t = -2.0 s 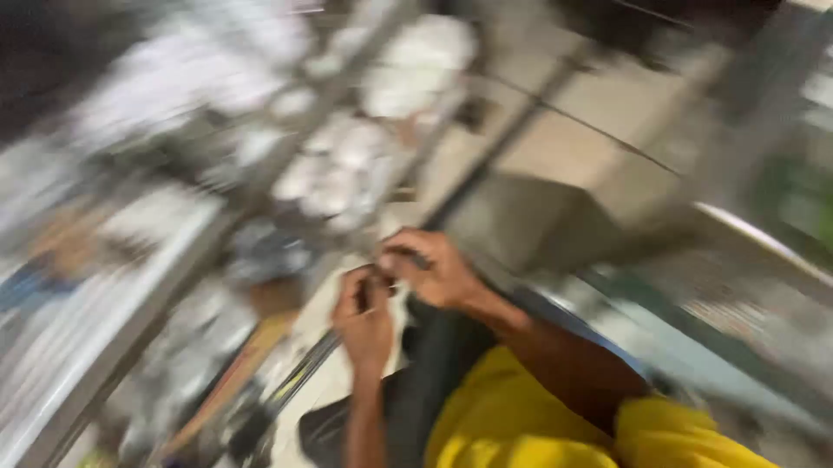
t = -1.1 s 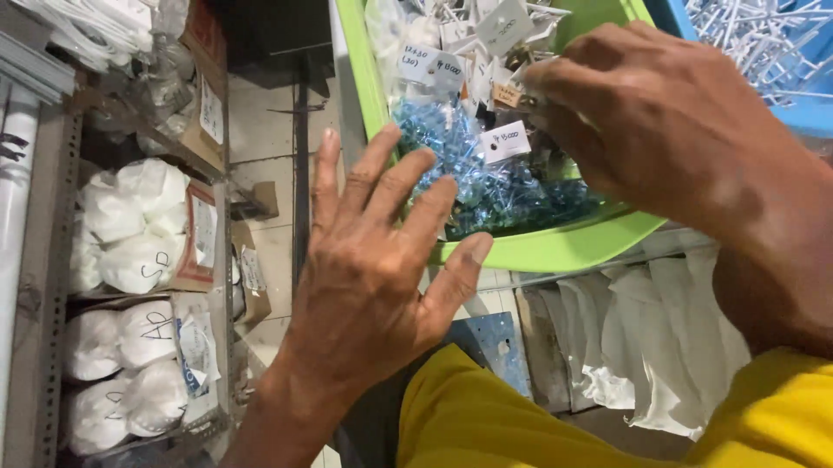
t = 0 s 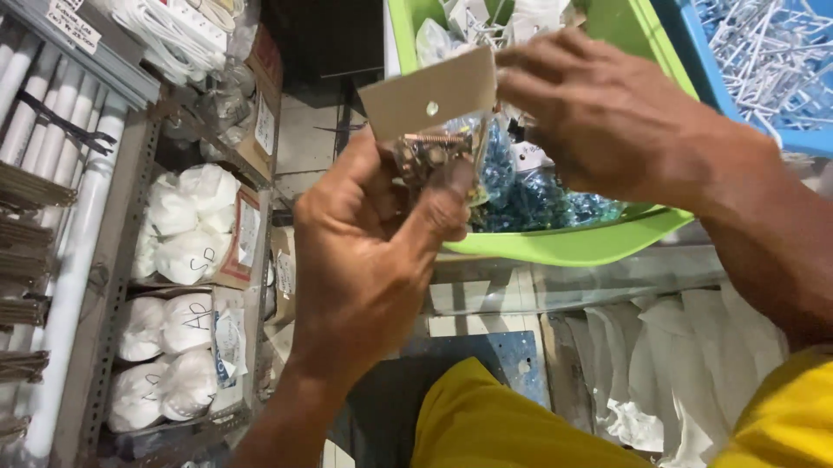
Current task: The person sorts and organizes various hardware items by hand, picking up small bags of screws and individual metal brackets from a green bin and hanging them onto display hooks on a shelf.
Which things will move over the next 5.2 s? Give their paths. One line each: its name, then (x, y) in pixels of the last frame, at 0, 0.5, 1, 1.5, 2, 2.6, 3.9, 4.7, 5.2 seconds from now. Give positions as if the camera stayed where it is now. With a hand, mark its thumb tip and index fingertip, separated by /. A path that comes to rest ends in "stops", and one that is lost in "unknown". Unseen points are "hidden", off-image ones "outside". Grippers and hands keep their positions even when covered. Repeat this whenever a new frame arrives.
bag of brass screws with brown card: (433, 134) (445, 92) (378, 197) (212, 466) outside outside outside outside outside
bag of blue screws with white label: (534, 175) (556, 135) (442, 269) (291, 446) outside outside outside outside outside
left hand: (460, 177)/(458, 147) (457, 135)/(449, 137) (410, 215)/(419, 209) outside/(261, 404) outside outside outside outside outside
right hand: (532, 140)/(485, 72) (573, 96)/(570, 86) unknown

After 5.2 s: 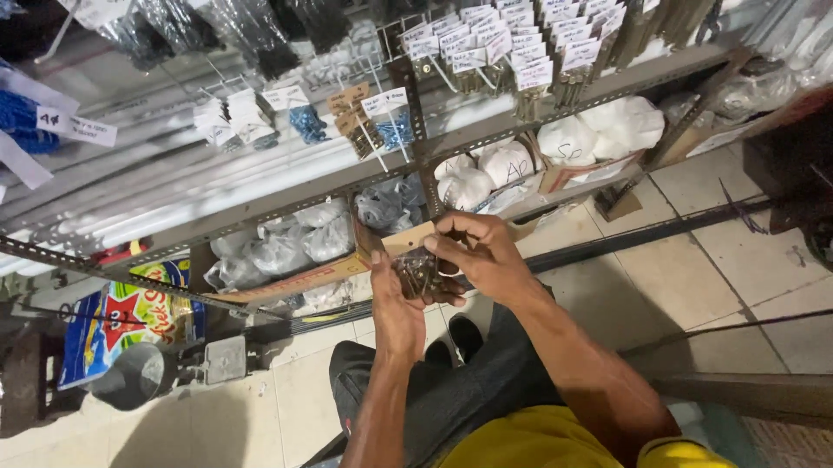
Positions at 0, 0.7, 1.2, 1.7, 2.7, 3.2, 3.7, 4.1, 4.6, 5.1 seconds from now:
bag of brass screws with brown card: (415, 263) (362, 290) (384, 215) (384, 186) (360, 142) (353, 129) (354, 122) (346, 109) (348, 116) (348, 116)
left hand: (376, 254)/(437, 254) (352, 282)/(382, 302) (349, 217)/(346, 209) (364, 171)/(375, 182) (340, 138)/(348, 147) (340, 124)/(343, 129) (339, 121)/(338, 128) (333, 108)/(328, 107) (364, 189)/(349, 177) (616, 269)/(608, 258)
right hand: (428, 240)/(429, 245) (366, 273)/(365, 283) (386, 198)/(384, 220) (387, 168)/(384, 181) (372, 138)/(371, 129) (376, 140)/(369, 119) (382, 142)/(377, 109) (390, 151)/(382, 118) (431, 207)/(415, 186) (708, 377)/(683, 345)

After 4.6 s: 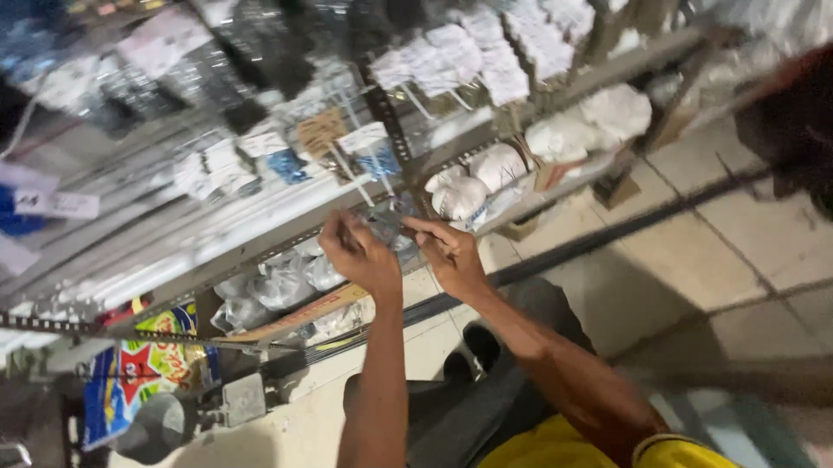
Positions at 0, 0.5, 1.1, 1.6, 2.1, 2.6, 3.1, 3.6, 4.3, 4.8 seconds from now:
bag of blue screws with white label: hidden outside outside outside outside outside outside (801, 399) (508, 387) (445, 377)
bag of blue screws with white label: hidden outside outside outside outside outside outside outside (502, 340) (442, 333)
left hand: (355, 220)/(338, 210) (619, 274)/(610, 263) outside outside outside outside outside (830, 366)/outside (487, 337)/(509, 323) (431, 332)/(441, 331)
right hand: (422, 232)/(403, 213) (729, 386)/(698, 354) outside outside outside outside outside unknown

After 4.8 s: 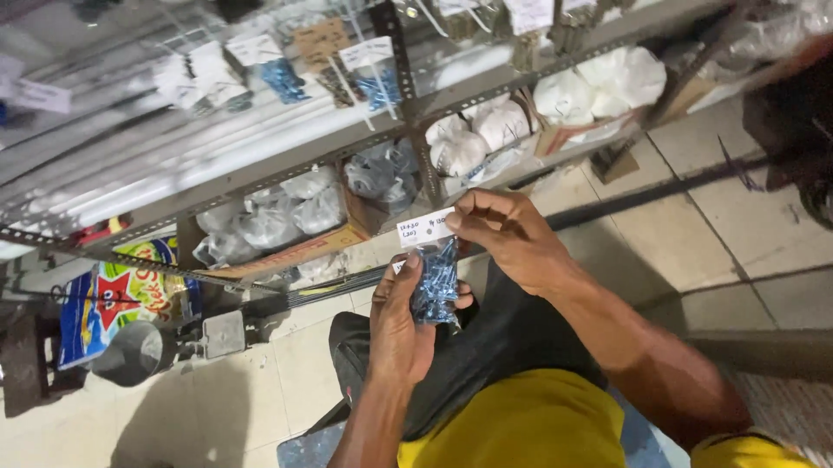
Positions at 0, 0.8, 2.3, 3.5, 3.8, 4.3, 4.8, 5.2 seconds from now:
bag of blue screws with white label: (429, 302) (375, 281) (369, 275) (397, 207) (404, 146) (399, 133) (378, 90) (372, 70)
bag of blue screws with white label: (432, 256) (398, 237) (388, 101) (367, 82) (367, 82) (367, 82) hidden hidden
left hand: (421, 256)/(431, 257) (349, 259)/(362, 252) (348, 253)/(354, 256) (383, 183)/(389, 193) (378, 145)/(383, 151) (378, 142)/(376, 144) (384, 155)/(385, 157) (370, 181)/(373, 183)
right hand: (450, 213)/(446, 229) (414, 207)/(414, 224) (393, 69)/(398, 84) (406, 194)/(405, 202) (410, 128)/(413, 145) (409, 112)/(411, 123) (390, 65)/(389, 73) (375, 41)/(376, 46)

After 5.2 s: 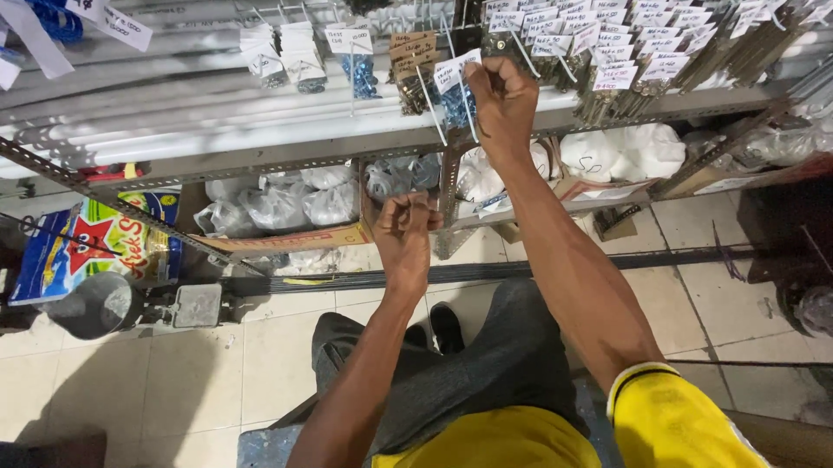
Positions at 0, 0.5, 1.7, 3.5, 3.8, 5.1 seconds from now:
bag of brass screws with brown card: hidden hidden outside hidden hidden (398, 248)
bag of blue screws with white label: hidden hidden outside outside (632, 359) (413, 305)
left hand: (425, 196)/(427, 199) (438, 221)/(443, 226) outside outside (638, 326)/(642, 334) (409, 253)/(411, 232)
right hand: (467, 68)/(467, 73) (517, 124)/(511, 120) outside unknown

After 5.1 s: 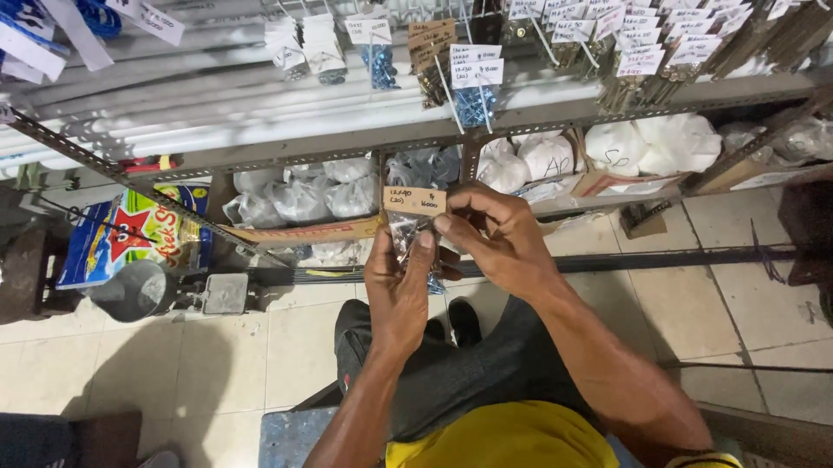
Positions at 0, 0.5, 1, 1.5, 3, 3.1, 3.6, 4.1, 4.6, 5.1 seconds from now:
bag of brass screws with brown card: (414, 224) (398, 211) (401, 196) (387, 168) (455, 149) (457, 152) (450, 136) (435, 111) stops
bag of blue screws with white label: (427, 277) (393, 259) (378, 251) (355, 209) (415, 170) (416, 170) (412, 161) (390, 207) (375, 173) (369, 127)
left hand: (423, 226)/(426, 208) (392, 231)/(401, 225) (374, 220)/(357, 217) (377, 198)/(365, 191) (457, 149)/(412, 151) (453, 155)/(412, 156) (446, 140)/(408, 142) (356, 197)/(389, 180) (357, 159)/(365, 164) (349, 93)/(355, 108)
right hand: (440, 223)/(438, 225) (415, 195)/(416, 206) (415, 172)/(413, 183) (409, 137)/(403, 148) (463, 130)/(466, 141) (463, 129)/(466, 140) (456, 117)/(455, 121) (449, 107)/(456, 97) (465, 155)/(462, 145) (466, 170)/(456, 160)

